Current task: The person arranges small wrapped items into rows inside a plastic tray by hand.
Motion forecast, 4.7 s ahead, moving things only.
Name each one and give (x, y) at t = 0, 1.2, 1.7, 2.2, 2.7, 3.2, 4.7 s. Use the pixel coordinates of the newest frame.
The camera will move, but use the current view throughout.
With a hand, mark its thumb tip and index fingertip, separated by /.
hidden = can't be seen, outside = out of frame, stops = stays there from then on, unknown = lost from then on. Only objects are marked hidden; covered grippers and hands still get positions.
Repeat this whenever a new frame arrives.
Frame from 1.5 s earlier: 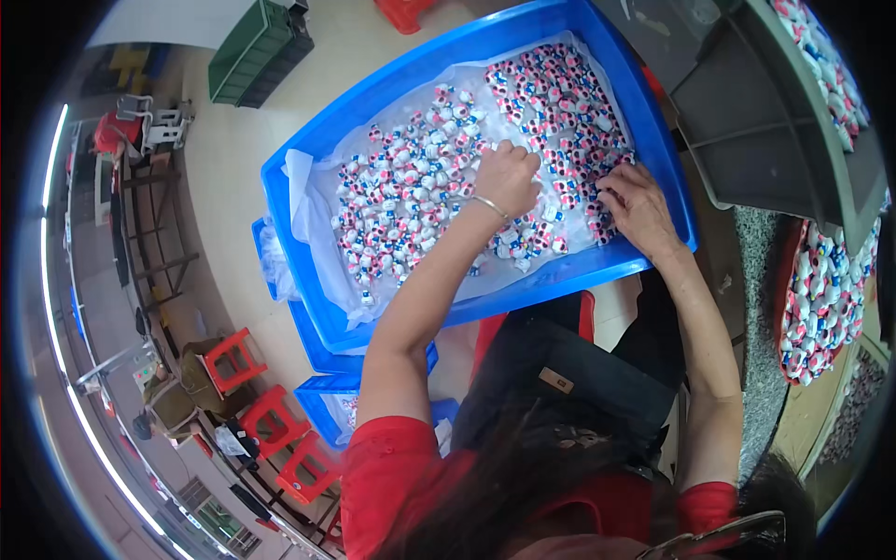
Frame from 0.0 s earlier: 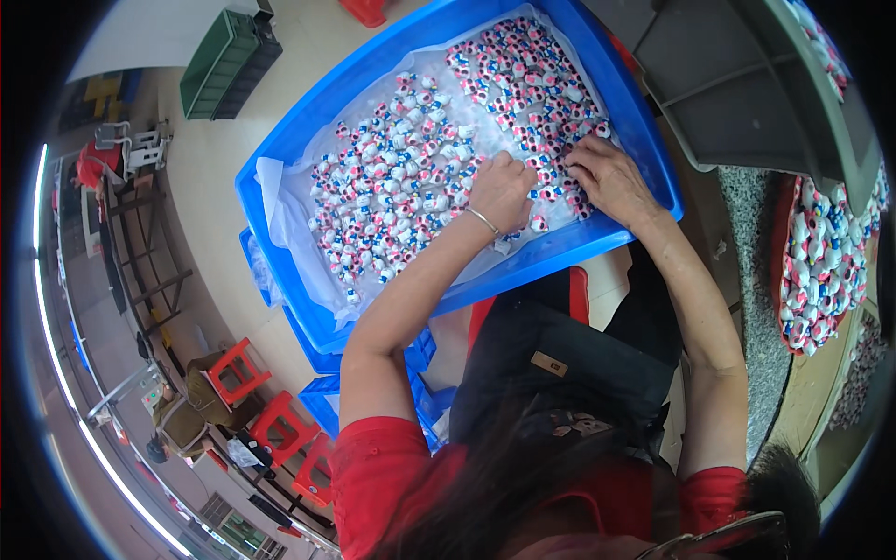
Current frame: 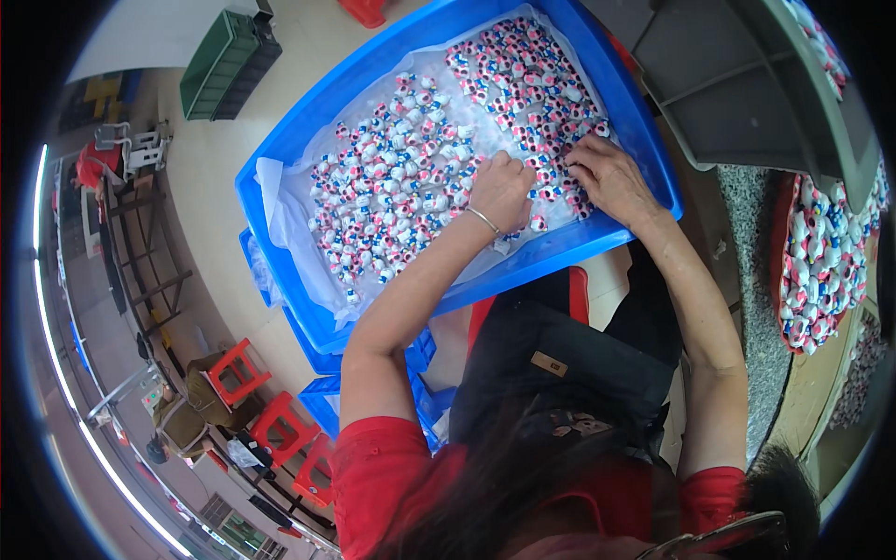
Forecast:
small white, pink and blue item: (539, 223) (562, 216) (562, 216) hidden hidden hidden hidden
left hand: (526, 202)/(529, 187) (556, 224)/(560, 216) (538, 215)/(558, 206) (526, 199)/(544, 180) (516, 177)/(532, 155) (503, 156)/(522, 130) (433, 215)/(424, 215)
right hand: (575, 170)/(573, 162) (575, 173)/(572, 162) (577, 171)/(574, 162) (576, 170)/(573, 163) (575, 170)/(572, 161) (576, 173)/(573, 162) (588, 155)/(583, 144)

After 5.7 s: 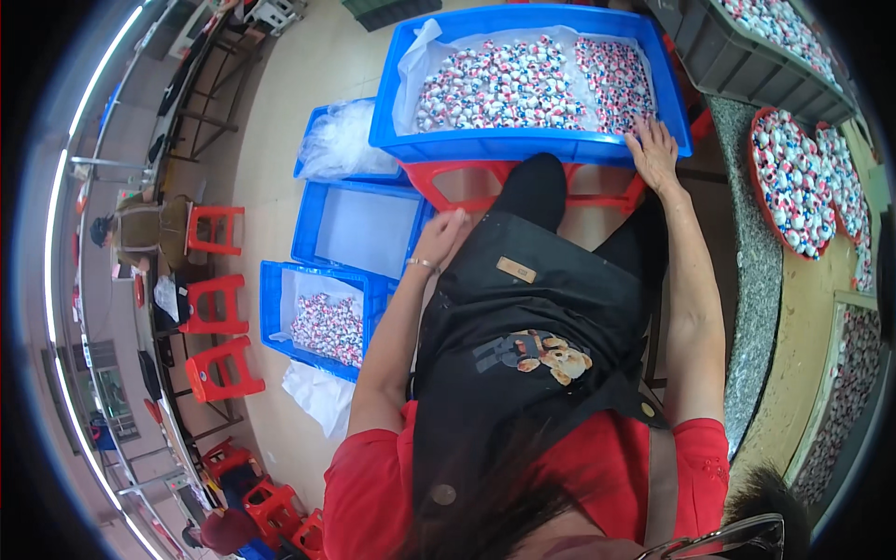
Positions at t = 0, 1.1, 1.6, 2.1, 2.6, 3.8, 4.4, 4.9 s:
small white, pink and blue item: hidden hidden hidden hidden hidden (544, 51) (562, 57) hidden
left hand: (459, 213)/(462, 220) (556, 95)/(556, 75) (550, 55)/(553, 51) (546, 66)/(553, 66) (564, 56)/(563, 50) (541, 53)/(540, 49) (562, 58)/(558, 58) (554, 76)/(555, 69)
right hand: (624, 138)/(635, 117) (589, 128)/(594, 104) (572, 131)/(577, 111) (580, 95)/(579, 81) (571, 79)/(574, 62) (570, 79)/(572, 65) (572, 75)/(572, 63) (576, 84)/(577, 70)

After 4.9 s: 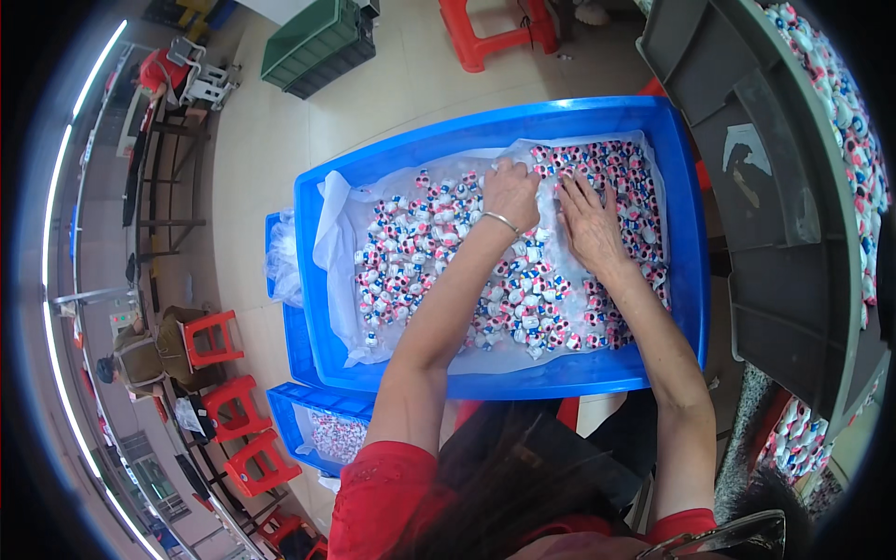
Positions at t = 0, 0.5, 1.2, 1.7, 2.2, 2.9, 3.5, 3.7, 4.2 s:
small white, pink and blue item: (536, 172) (538, 184) (544, 189) hidden hidden hidden hidden hidden hidden
left hand: (530, 200)/(530, 187) (539, 194)/(541, 181) (549, 201)/(545, 181) (514, 213)/(527, 207) (553, 212)/(549, 196) (523, 227)/(530, 215) (546, 245)/(539, 227) (546, 238)/(542, 220) (562, 250)/(565, 236)
right hand: (562, 216)/(562, 188) (560, 225)/(556, 199) (564, 227)/(560, 198) (572, 247)/(570, 218) (572, 241)/(569, 213) (580, 254)/(580, 224) (587, 248)/(588, 219) (585, 255)/(585, 225) (593, 263)/(593, 237)

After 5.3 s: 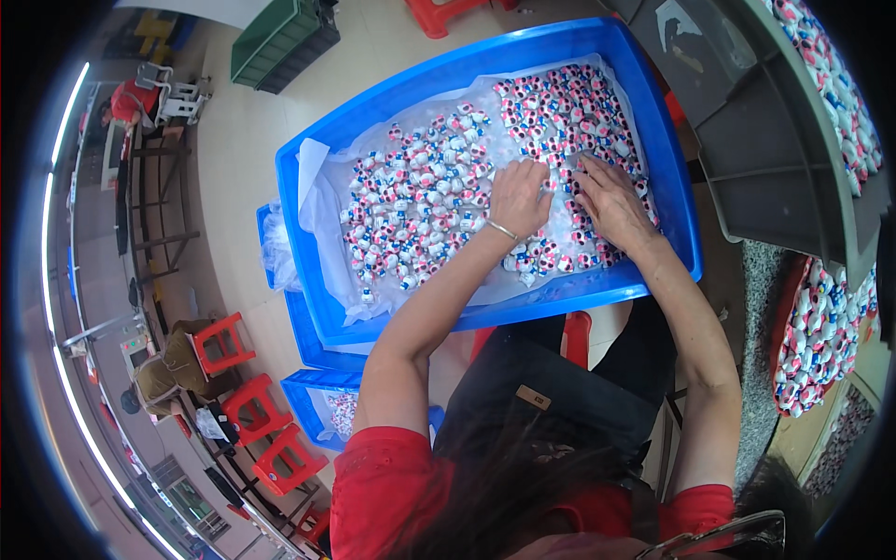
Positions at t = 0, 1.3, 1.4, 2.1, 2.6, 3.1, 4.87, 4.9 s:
left hand: (547, 196)/(545, 180) (549, 208)/(546, 199) (534, 201)/(533, 196) (530, 234)/(539, 228) (537, 233)/(542, 212) (540, 257)/(558, 245) (549, 265)/(557, 259) (549, 265)/(556, 259)
right hand: (581, 196)/(577, 174) (592, 211)/(580, 188) (608, 215)/(599, 193) (601, 231)/(593, 215) (599, 232)/(591, 215) (602, 223)/(595, 209) (599, 230)/(593, 215) (599, 230)/(592, 215)

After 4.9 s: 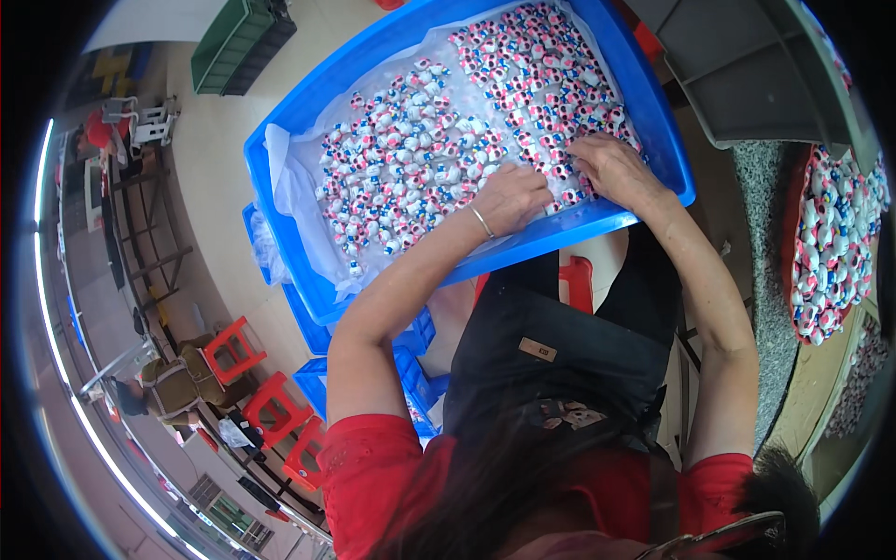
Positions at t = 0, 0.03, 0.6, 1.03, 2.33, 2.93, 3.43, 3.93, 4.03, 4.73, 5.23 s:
small white, pink and blue item: hidden hidden hidden hidden hidden hidden hidden hidden hidden (449, 71) (454, 52)
left hand: (536, 208)/(544, 201) (536, 207)/(543, 200) (522, 203)/(532, 200) (539, 204)/(531, 182) (518, 185)/(546, 170) (507, 166)/(525, 144) (495, 136)/(516, 113) (482, 113)/(497, 92) (473, 102)/(487, 79) (446, 76)/(447, 63) (454, 67)/(451, 53)
right hand: (583, 164)/(573, 150) (582, 164)/(573, 150) (583, 166)/(575, 156) (579, 167)/(574, 157) (585, 161)/(577, 148) (583, 161)/(575, 148) (583, 164)/(573, 148) (584, 167)/(575, 151) (585, 165)/(575, 151) (588, 163)/(578, 147) (514, 89)/(499, 74)

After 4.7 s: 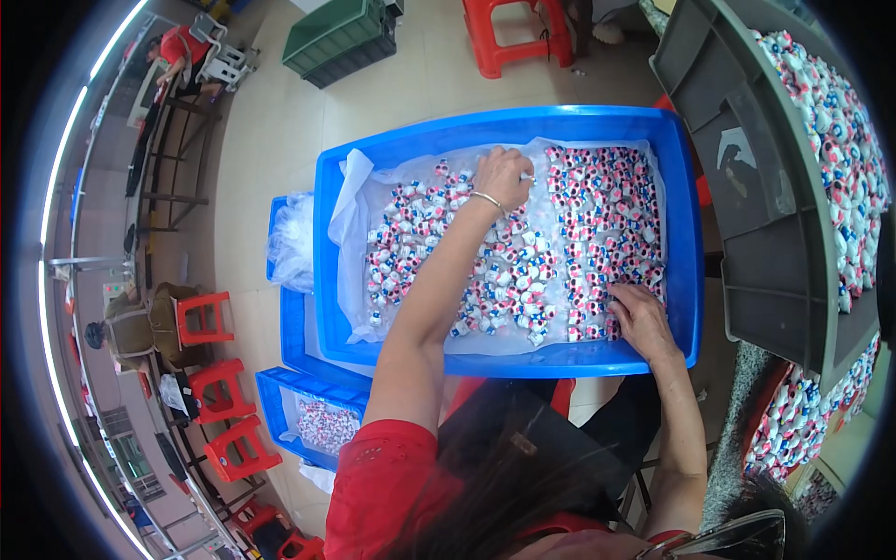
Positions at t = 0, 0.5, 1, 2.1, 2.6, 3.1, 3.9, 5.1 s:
small white, pink and blue item: (526, 178) (538, 161) (542, 159) (546, 161) (555, 162) (556, 167) hidden hidden
left hand: (522, 181)/(528, 170) (532, 175)/(534, 162) (537, 168)/(539, 155) (533, 167)/(546, 155) (545, 168)/(551, 159) (549, 167)/(555, 163) (519, 176)/(518, 173) (520, 176)/(519, 166)
right hand: (615, 306)/(612, 290) (578, 221)/(571, 203) (564, 177)/(552, 165) (567, 184)/(559, 171) (577, 188)/(564, 171) (562, 172)/(565, 163) (550, 203)/(551, 180) (548, 173)/(533, 153)

